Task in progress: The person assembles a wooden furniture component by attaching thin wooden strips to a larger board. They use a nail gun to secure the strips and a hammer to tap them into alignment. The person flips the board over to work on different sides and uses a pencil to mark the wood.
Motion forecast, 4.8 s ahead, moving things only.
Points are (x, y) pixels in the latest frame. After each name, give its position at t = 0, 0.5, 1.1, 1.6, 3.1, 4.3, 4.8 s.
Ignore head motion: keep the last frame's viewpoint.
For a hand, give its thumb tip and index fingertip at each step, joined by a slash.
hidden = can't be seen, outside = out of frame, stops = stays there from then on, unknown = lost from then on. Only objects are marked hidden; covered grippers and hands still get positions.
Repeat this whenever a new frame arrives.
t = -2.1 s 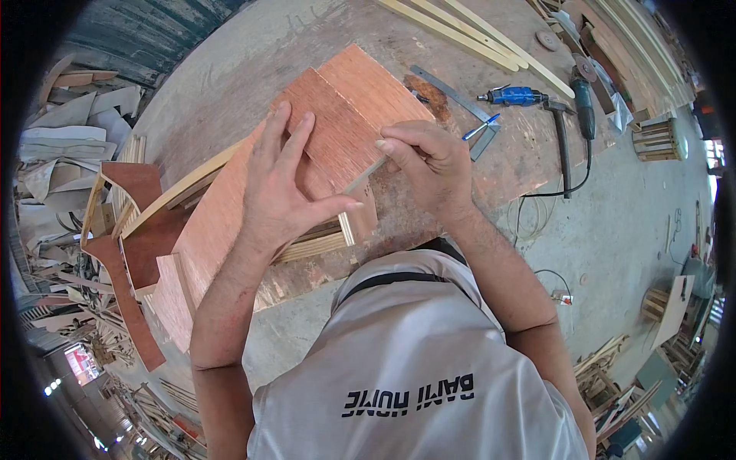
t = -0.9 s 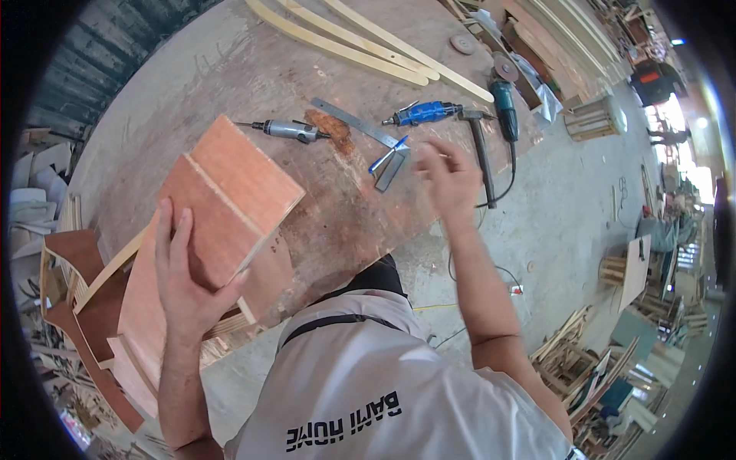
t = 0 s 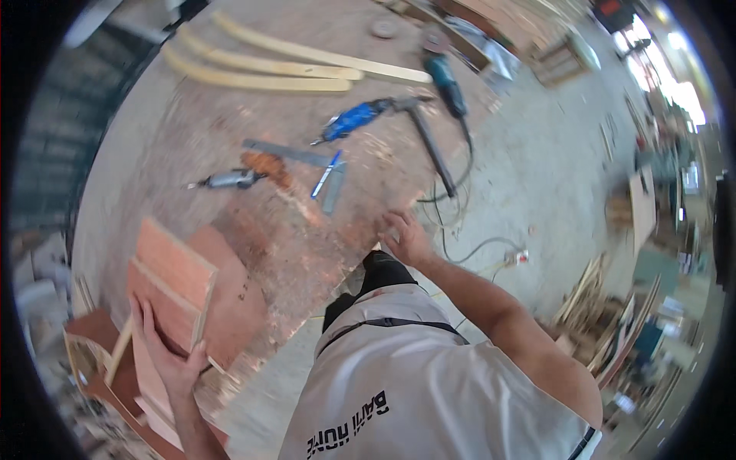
curved plywood board with end blocks: (161, 333) (183, 334) (199, 353) stops
translucent beige air hose: (451, 209) (451, 209) (451, 209) (443, 225) (492, 230) (458, 241) (476, 297)
black power cord: (437, 207) (437, 207) (437, 207) (437, 207) (437, 207) (464, 232) (407, 203)
left hand: (207, 343)/(144, 301) (259, 327)/(234, 290) (436, 221)/(426, 205) (423, 168)/(406, 147) (505, 296)/(499, 286) (469, 261)/(466, 267) (386, 390)/(392, 398)
right hand: (385, 235)/(390, 216) (423, 354)/(418, 360) (496, 300)/(490, 304) (447, 236)/(443, 239) (481, 319)/(474, 314) (472, 217)/(472, 213) (514, 198)/(498, 206)

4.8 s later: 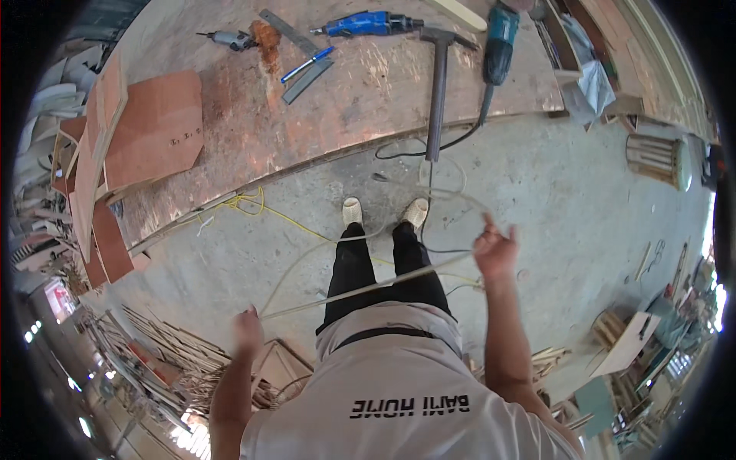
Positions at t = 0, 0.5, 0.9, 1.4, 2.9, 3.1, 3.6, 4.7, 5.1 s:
yellow-green nail gun: (403, 111) (403, 111) (403, 111) hidden (244, 267) (200, 261) (106, 261) (142, 178) (143, 195)
translucent beige air hose: (379, 284) (406, 300) (430, 225) (418, 197) (374, 287) (359, 307) (315, 328) (248, 249) (227, 255)
left hand: (256, 308)/(259, 320) (270, 228)/(260, 225) (375, 111)/(350, 104) (387, 128)/(386, 118) (233, 257)/(248, 245) (196, 259)/(212, 242) (123, 279)/(135, 254) (85, 256)/(95, 257) (95, 250)/(100, 249)
right hand: (511, 219)/(487, 213) (572, 330)/(566, 327) (390, 277)/(389, 274) (397, 271)/(391, 273) (279, 295)/(276, 283) (235, 298)/(234, 289) (147, 318)/(131, 302) (176, 252)/(165, 224) (180, 278)/(194, 259)

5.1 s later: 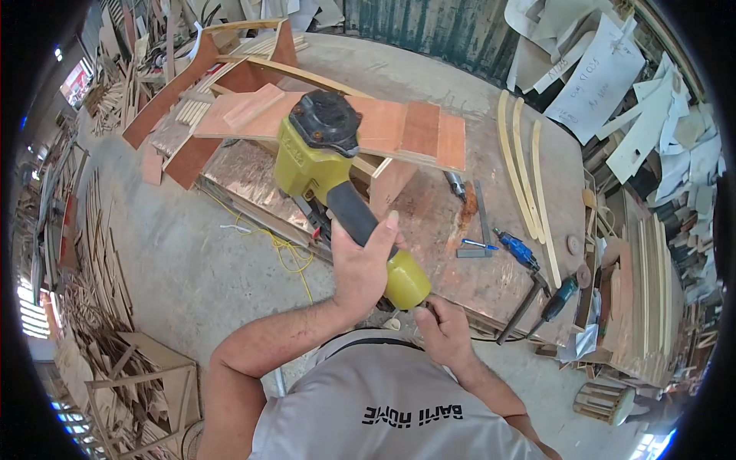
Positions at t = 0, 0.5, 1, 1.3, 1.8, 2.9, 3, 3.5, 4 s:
curved plywood board with end blocks: (366, 124) (366, 124) (357, 136) (356, 144) (356, 148) (350, 149) (349, 152) (355, 144) (358, 124)
yellow-green nail gun: (339, 195) (554, 238) (504, 237) (478, 222) (463, 186) (455, 246) (452, 239) (478, 217) (486, 263)
translucent beige air hose: (390, 308) (388, 280) (385, 245) (378, 226) (380, 196) hidden hidden hidden hidden
left hand: (395, 220)/(376, 215) (515, 306)/(521, 275) (450, 117)/(444, 113) (449, 132)/(442, 136) (448, 137)/(443, 137) (452, 138)/(444, 138) (450, 141)/(445, 139) (444, 129)/(437, 131) (415, 110)/(411, 109)
right hand: (416, 312)/(415, 306) (525, 262)/(541, 228) (475, 233)/(514, 241) (436, 217)/(477, 231) (427, 185)/(460, 193) (406, 254)/(452, 247) (405, 249)/(453, 239) (456, 199)/(491, 231) (477, 258)/(493, 264)

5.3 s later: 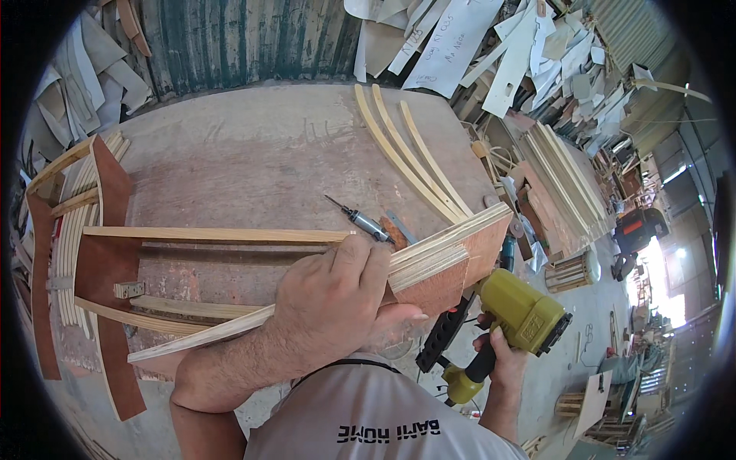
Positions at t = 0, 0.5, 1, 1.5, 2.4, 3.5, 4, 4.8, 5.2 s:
curved plywood board with end blocks: (345, 305) (355, 336) (366, 338) (393, 337) (395, 345) (404, 344) (406, 342) (403, 342) (417, 339)
yellow-green nail gun: (500, 328) (493, 332) (492, 338) (503, 367) (478, 368) (467, 373) (454, 386) (454, 378) (486, 380)
translucent beige air hose: hidden hidden (450, 427) (416, 353) hidden hidden hidden hidden hidden
left hand: (416, 321)/(377, 260) (410, 340)/(402, 280) (407, 335)/(390, 294) (424, 323)/(409, 308) (438, 333)/(424, 323) (438, 332)/(426, 323) (440, 331)/(430, 321) (435, 328)/(424, 321) (432, 319)/(416, 316)
right hand: (495, 328)/(500, 308) (493, 335)/(498, 315) (484, 345)/(490, 326) (494, 373)/(501, 359) (476, 375)/(480, 365) (465, 377)/(464, 367) (451, 389)/(457, 375) (451, 382)/(456, 369) (479, 382)/(485, 375)

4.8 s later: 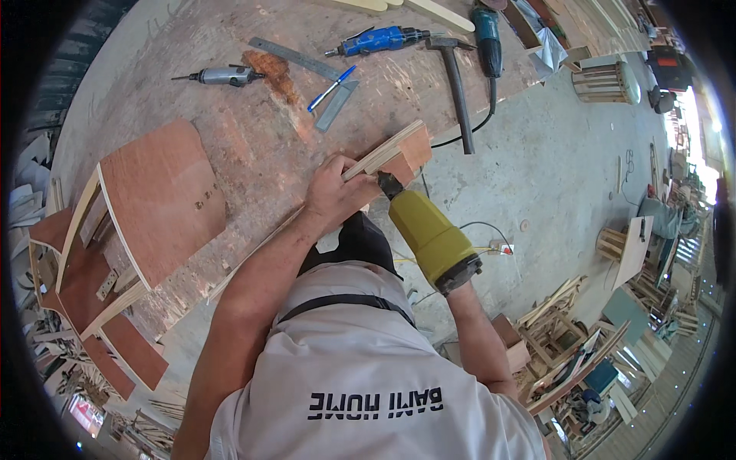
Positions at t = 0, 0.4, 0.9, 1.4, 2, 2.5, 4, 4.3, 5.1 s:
curved plywood board with end blocks: (322, 209) (337, 201) (217, 294) (140, 318) (54, 301) hidden (108, 245) (101, 251) (103, 266)
yellow-green nail gun: (431, 238) (481, 239) (421, 119) (357, 92) (247, 193) (247, 193) (360, 105) (402, 238) (258, 307)
translucent beige air hose: hidden hidden (442, 254) (373, 198) (290, 309) (290, 309) (382, 228) (351, 315) hidden
left hand: (369, 175)/(354, 166) (348, 167)/(332, 164) (154, 294)/(182, 277) (75, 318)/(91, 284) unknown
right hand: (414, 256)/(418, 234) (460, 253)/(471, 240) (419, 95)/(413, 103) (355, 76)/(355, 71) (107, 206)/(99, 126) unknown

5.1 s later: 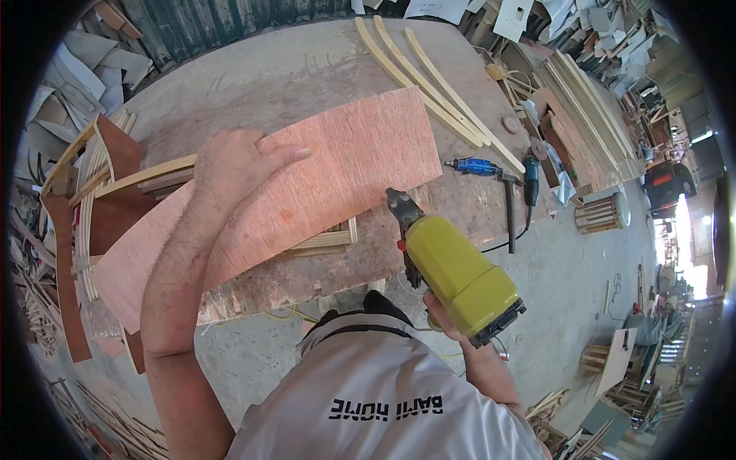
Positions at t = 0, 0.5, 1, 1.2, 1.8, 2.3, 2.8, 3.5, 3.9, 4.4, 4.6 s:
curved plywood board with end blocks: (276, 201) (277, 199) (270, 208) (267, 210) (261, 213) (261, 213) (299, 158) (229, 106) (194, 263) (240, 202) (241, 221)
yellow-green nail gun: (454, 274) (460, 273) (528, 250) (538, 216) (523, 180) (536, 187) (469, 243) (468, 230) stops
translucent beige air hose: hidden hidden (465, 366) (474, 387) (457, 370) (456, 368) (441, 318) (433, 293) stops
left hand: (304, 156)/(256, 161) (303, 157)/(252, 160) (308, 182)/(270, 156) (310, 182)/(274, 155) (312, 184)/(270, 164) (297, 175)/(256, 161) (254, 154)/(241, 142) (144, 139)/(149, 130) unknown
right hand: (427, 294)/(429, 278) (427, 296)/(431, 279) (508, 288)/(516, 260) (525, 256)/(528, 223) (500, 222)/(500, 187) (525, 218)/(522, 191) (488, 237)/(489, 234) (456, 228)/(460, 223) (398, 216)/(361, 225) (430, 152)/(410, 147) (422, 166)/(405, 162)

